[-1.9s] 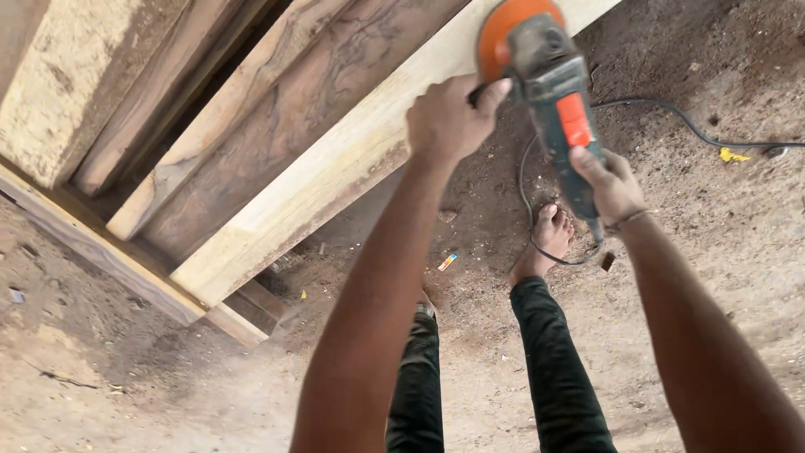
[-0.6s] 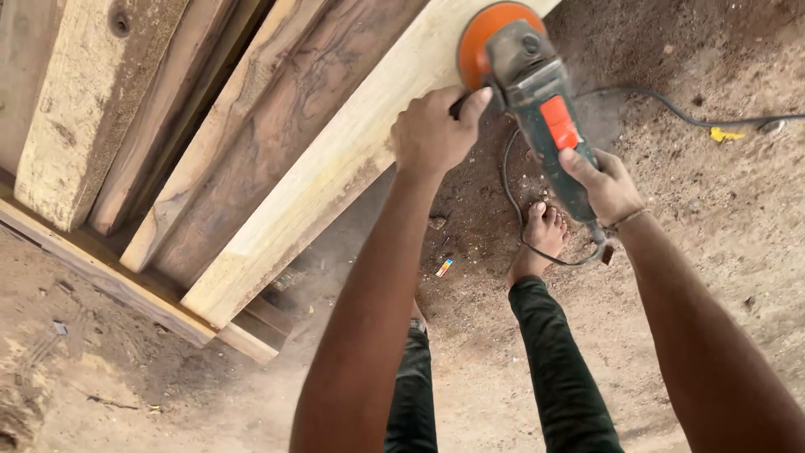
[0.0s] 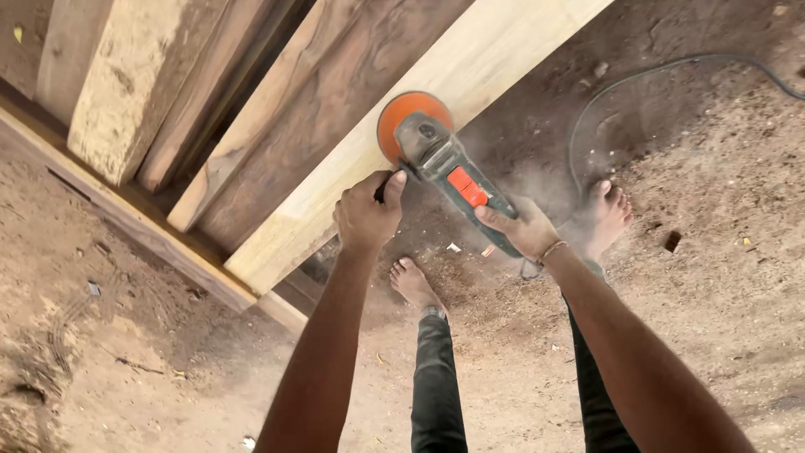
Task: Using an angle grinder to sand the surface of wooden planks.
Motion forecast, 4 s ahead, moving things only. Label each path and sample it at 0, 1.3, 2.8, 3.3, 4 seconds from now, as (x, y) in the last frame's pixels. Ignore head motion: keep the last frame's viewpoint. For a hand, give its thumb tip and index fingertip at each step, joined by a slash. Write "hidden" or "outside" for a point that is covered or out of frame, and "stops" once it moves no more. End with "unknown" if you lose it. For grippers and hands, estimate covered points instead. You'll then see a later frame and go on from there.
green angle grinder with orange disc: (445, 166) (507, 160) (276, 268) (245, 243) (213, 228)
left hand: (403, 176)/(394, 176) (467, 162)/(455, 167) (237, 292)/(245, 293) (220, 280)/(231, 273) (194, 270)/(225, 263)
right hand: (479, 213)/(482, 207) (536, 212)/(536, 213) (310, 303)/(332, 274) (285, 258)/(299, 224) (245, 235)/(270, 211)

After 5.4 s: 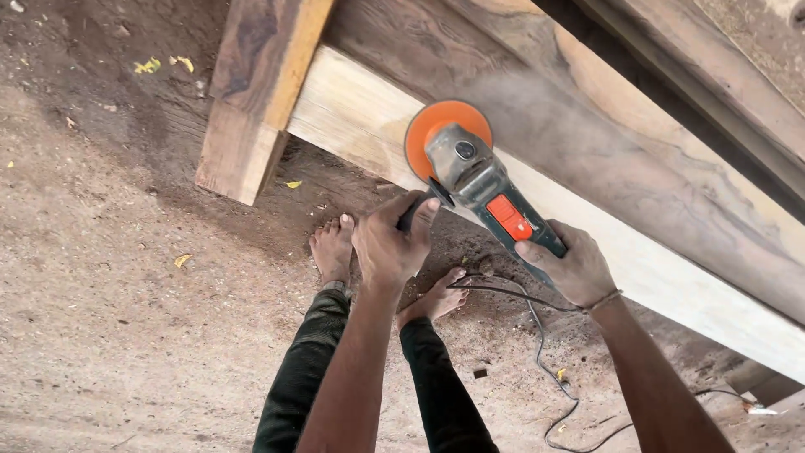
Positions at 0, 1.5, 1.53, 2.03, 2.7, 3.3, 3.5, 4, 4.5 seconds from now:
green angle grinder with orange disc: (484, 190) (439, 199) (423, 189) (453, 225) (455, 208) (523, 279) (443, 216) (597, 273) (560, 250)
left hand: (437, 197)/(427, 197) (380, 208)/(380, 207) (363, 205)/(366, 204) (394, 235)/(392, 234) (403, 217)/(395, 215) (482, 272)/(465, 278) (398, 225)/(397, 222) (561, 256)/(551, 260) (523, 240)/(517, 234)
right hand: (517, 250)/(531, 247) (480, 253)/(482, 244) (468, 245)/(472, 234) (494, 274)/(498, 259) (490, 260)/(498, 254) (540, 334)/(529, 311) (471, 271)/(488, 240) (603, 325)/(596, 302) (549, 299)/(558, 284)

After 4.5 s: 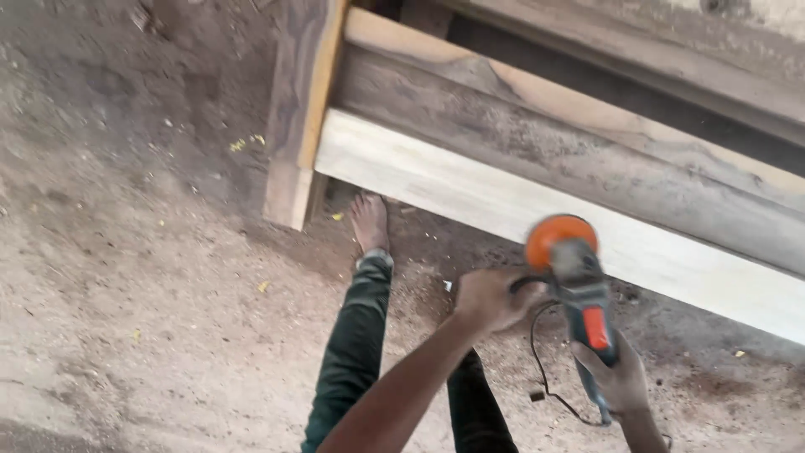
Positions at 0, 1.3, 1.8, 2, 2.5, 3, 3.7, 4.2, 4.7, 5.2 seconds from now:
green angle grinder with orange disc: (582, 297) outside (409, 24) (394, 53) outside (402, 95) (319, 179) (328, 198) outside (342, 135)
left hand: (542, 288)/(538, 281) outside (370, 30)/(362, 57) (355, 57)/(353, 81) outside (355, 102)/(347, 122) (276, 188)/(279, 198) (280, 209)/(281, 209) outside (295, 145)/(296, 168)
right hand: (575, 345)/(585, 329) outside (450, 61)/(459, 68) (439, 82)/(451, 84) (500, 14)/(497, 23) (435, 148)/(445, 125) (345, 225)/(371, 207) (350, 250)/(379, 229) outside/(495, 17) (367, 189)/(387, 171)

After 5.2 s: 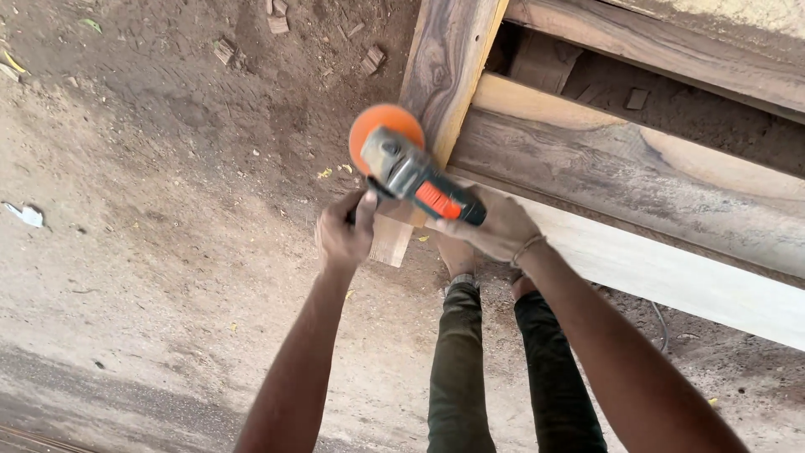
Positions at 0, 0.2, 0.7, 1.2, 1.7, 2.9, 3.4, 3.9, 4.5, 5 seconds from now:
green angle grinder with orange disc: (413, 180) (413, 183) (461, 42) (416, 209) (401, 290) (432, 251) (444, 295) (626, 112) outside outside
left hand: (376, 196)/(375, 207) (373, 196)/(377, 195) (406, 49)/(395, 72) (376, 224)/(380, 234) (367, 307)/(371, 301) (379, 269)/(378, 254) (403, 308)/(401, 298) (565, 117)/(541, 117) outside/(586, 10) outside
right hand: (439, 230)/(452, 203) (439, 231)/(457, 198) (478, 110)/(495, 97) (443, 259)/(462, 233) (428, 333)/(448, 298) (453, 299)/(479, 269) (470, 340)/(489, 296) (627, 182)/(647, 167) (697, 60)/(713, 64) outside

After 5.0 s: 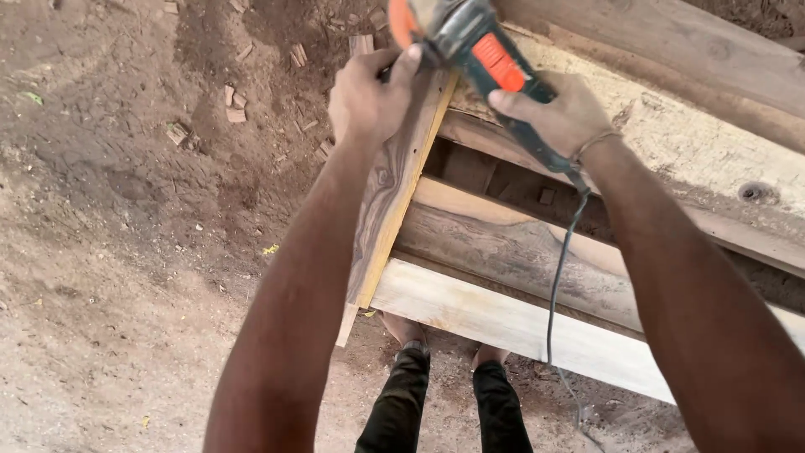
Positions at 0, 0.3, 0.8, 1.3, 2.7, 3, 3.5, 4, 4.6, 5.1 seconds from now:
green angle grinder with orange disc: (470, 34) (510, 111) (449, 261) (457, 274) (514, 310) (453, 267) (446, 283) (532, 312) (434, 292) (484, 311)
left hand: (415, 50)/(401, 58) (462, 120)/(448, 126) (410, 278)/(405, 273) (414, 296)/(411, 291) (467, 317)/(461, 312) (413, 280)/(407, 271) (407, 294)/(402, 289) (493, 315)/(482, 315) (397, 301)/(392, 294) (446, 314)/(438, 312)
right hand: (492, 112)/(509, 97) (528, 175)/(543, 170) (473, 307)/(490, 275) (484, 318)/(504, 288) (522, 352)/(537, 335) (466, 319)/(486, 284) (463, 331)/(481, 308) (535, 356)/(549, 340) (446, 343)/(463, 304) (493, 361)/(515, 328)

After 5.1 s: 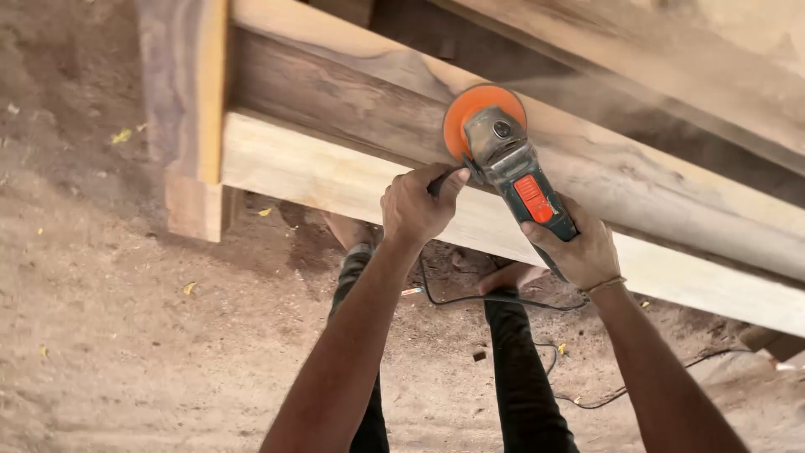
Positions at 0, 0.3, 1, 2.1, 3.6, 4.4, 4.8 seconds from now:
green angle grinder with orange disc: (513, 170) (524, 178) (603, 231) (519, 159) (467, 161) (601, 200) (659, 226)
left hand: (468, 169)/(456, 175) (484, 176)/(468, 186) (582, 218)/(551, 223) (482, 157)/(465, 169) (435, 179)/(423, 181) (576, 198)/(554, 203) (638, 221)/(618, 221)
right hand: (522, 230)/(547, 195) (531, 236)/(552, 205) (596, 275)/(591, 267) (533, 215)/(547, 188) (503, 218)/(508, 183) (611, 249)/(616, 225) (663, 274)/(665, 252)

